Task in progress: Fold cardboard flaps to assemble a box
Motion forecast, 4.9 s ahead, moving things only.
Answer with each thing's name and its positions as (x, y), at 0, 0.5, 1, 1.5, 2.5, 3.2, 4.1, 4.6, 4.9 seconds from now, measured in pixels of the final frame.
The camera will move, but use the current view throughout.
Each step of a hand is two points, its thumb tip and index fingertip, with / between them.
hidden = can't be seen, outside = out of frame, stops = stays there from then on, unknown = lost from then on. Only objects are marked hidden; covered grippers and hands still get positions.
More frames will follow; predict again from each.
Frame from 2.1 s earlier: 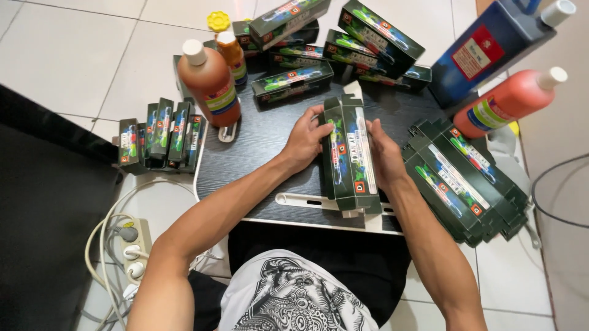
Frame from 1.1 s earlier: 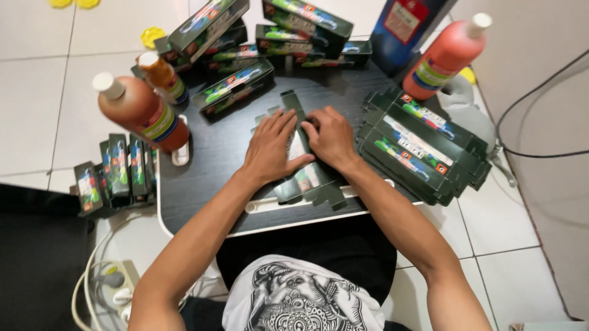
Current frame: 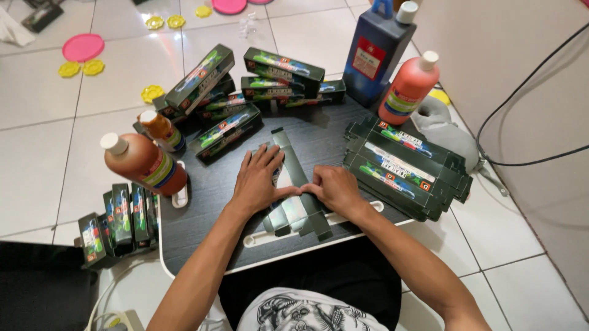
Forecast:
printed dark green cardboard box blank: (292, 188) (286, 186) (287, 187) (287, 187) (286, 186) (283, 186) stops
left hand: (303, 194)/(282, 153) (304, 199)/(285, 158) (305, 209)/(285, 160) (306, 207)/(284, 160) (306, 206)/(284, 161) (305, 207)/(283, 161) (305, 205)/(283, 159) (302, 195)/(284, 158) (283, 168)/(271, 144)
right hand: (301, 190)/(317, 186) (309, 208)/(317, 191) (293, 154)/(303, 151) (289, 152)/(304, 152) (313, 209)/(335, 209) (284, 149)/(301, 151) (309, 208)/(332, 212) (289, 228)/(302, 192) (283, 242)/(294, 190)

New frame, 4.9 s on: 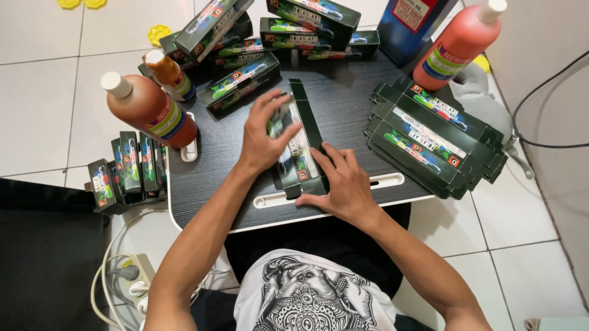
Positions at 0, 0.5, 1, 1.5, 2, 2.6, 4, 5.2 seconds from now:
printed dark green cardboard box blank: (296, 143) (300, 141) (312, 130) (289, 125) (285, 127) (287, 126) (291, 126) (303, 121)
left hand: (301, 125)/(289, 96) (287, 113)/(276, 96) (286, 120)/(273, 85) (300, 153)/(289, 156) (305, 165)/(296, 157) (304, 161)/(295, 147) (301, 140)/(295, 131) (320, 148)/(316, 145)
right hand: (295, 204)/(311, 150) (310, 192)/(316, 151) (358, 138)/(350, 144) (349, 118)/(349, 113) (302, 156)/(306, 139) (303, 154)/(316, 143) (310, 132)/(314, 131) (330, 113)/(365, 83)

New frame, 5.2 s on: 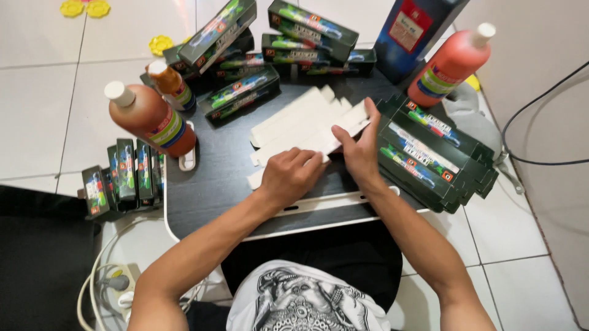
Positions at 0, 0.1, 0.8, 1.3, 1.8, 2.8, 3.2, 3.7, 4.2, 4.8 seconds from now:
printed dark green cardboard box blank: (306, 135) (308, 130) (314, 115) (294, 138) (291, 138) (280, 136) (275, 134) (278, 139) (281, 139) (282, 143)
left hand: (323, 162)/(319, 159) (338, 173)/(319, 153) (292, 129)/(292, 130) (299, 174)/(297, 166) (306, 178)/(294, 174) (301, 167)/(294, 165) (301, 164)/(292, 165) (301, 172)/(276, 157) (294, 187)/(277, 156) (293, 190)/(275, 164)
right hand: (333, 128)/(368, 100) (341, 131)/(369, 102) (338, 127)/(398, 95) (325, 166)/(324, 160) (314, 168)/(319, 166) (301, 160)/(320, 147) (300, 155)/(315, 135) (303, 154)/(320, 127) (313, 138)/(331, 120) (308, 155)/(322, 118)

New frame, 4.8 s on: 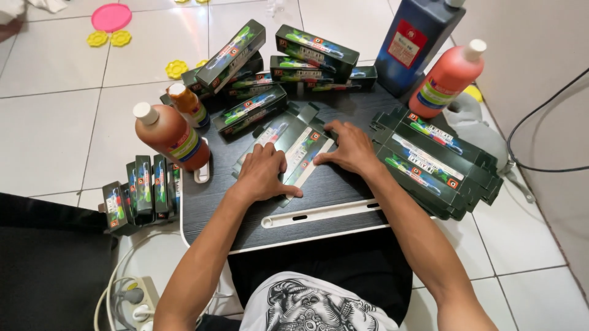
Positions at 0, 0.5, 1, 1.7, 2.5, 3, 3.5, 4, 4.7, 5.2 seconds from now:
printed dark green cardboard box blank: (287, 154) (289, 147) (288, 152) (291, 146) (291, 145) (290, 147) (287, 149) (299, 158) (300, 165) (300, 163)
left hand: (299, 197)/(281, 173) (303, 195)/(281, 168) (315, 166)/(291, 155) (301, 193)/(284, 171) (299, 197)/(283, 171) (299, 198)/(283, 172) (321, 179)/(304, 169) (315, 159)/(306, 155) (308, 169)/(309, 156) (310, 178)/(312, 158)
right hand: (313, 164)/(325, 130) (321, 149)/(336, 141) (317, 156)/(335, 148) (322, 141)/(338, 140) (313, 167)/(337, 138) (328, 136)/(340, 129) (329, 136)/(334, 131) (321, 120)/(326, 114) (316, 152)/(328, 134) (319, 143)/(332, 128)

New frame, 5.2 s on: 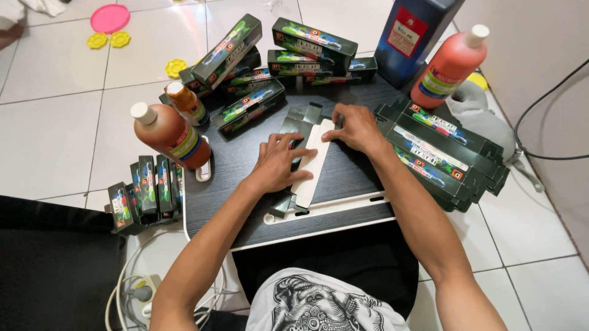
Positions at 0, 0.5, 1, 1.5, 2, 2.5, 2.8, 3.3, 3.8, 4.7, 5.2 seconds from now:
left hand: (312, 177)/(314, 156) (312, 184)/(314, 155) (311, 182)/(313, 153) (311, 181)/(314, 151) (309, 184)/(312, 155) (309, 187)/(313, 155) (308, 187)/(312, 155) (323, 171)/(298, 151) (316, 158)/(301, 159) (304, 165)/(304, 145) (305, 175)/(302, 144)
right hand: (321, 140)/(334, 123) (326, 131)/(343, 127) (317, 161)/(331, 158) (308, 195)/(327, 171) (318, 161)/(335, 136) (322, 144)/(337, 130) (326, 129)/(338, 127) (325, 126)/(338, 126) (328, 110)/(333, 117) (317, 123)/(327, 121) (313, 148)/(328, 148)

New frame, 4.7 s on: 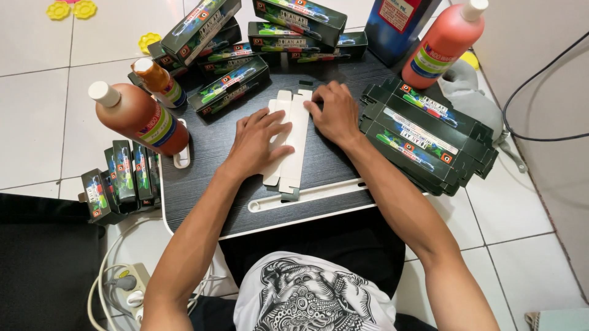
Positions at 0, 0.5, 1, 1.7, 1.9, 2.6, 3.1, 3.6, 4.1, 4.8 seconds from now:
printed dark green cardboard box blank: (287, 141) (285, 141) (286, 140) (287, 142) (287, 141) (285, 144) (283, 142) (283, 134) (280, 129) (289, 124)
left hand: (291, 150)/(291, 129) (292, 160)/(289, 128) (293, 160)/(290, 126) (292, 175)/(289, 127) (293, 175)/(289, 127) (292, 179)/(288, 129) (297, 147)/(271, 93) (285, 133)/(254, 93) (280, 128)/(258, 94) (276, 127)/(254, 92)
right hand: (304, 105)/(315, 103) (300, 132)/(316, 131) (295, 168)/(315, 165) (293, 163)/(313, 142) (296, 146)/(317, 125) (302, 104)/(319, 103) (295, 108)/(316, 104) (300, 87)/(310, 88) (297, 91)/(295, 83) (318, 87)/(317, 70)

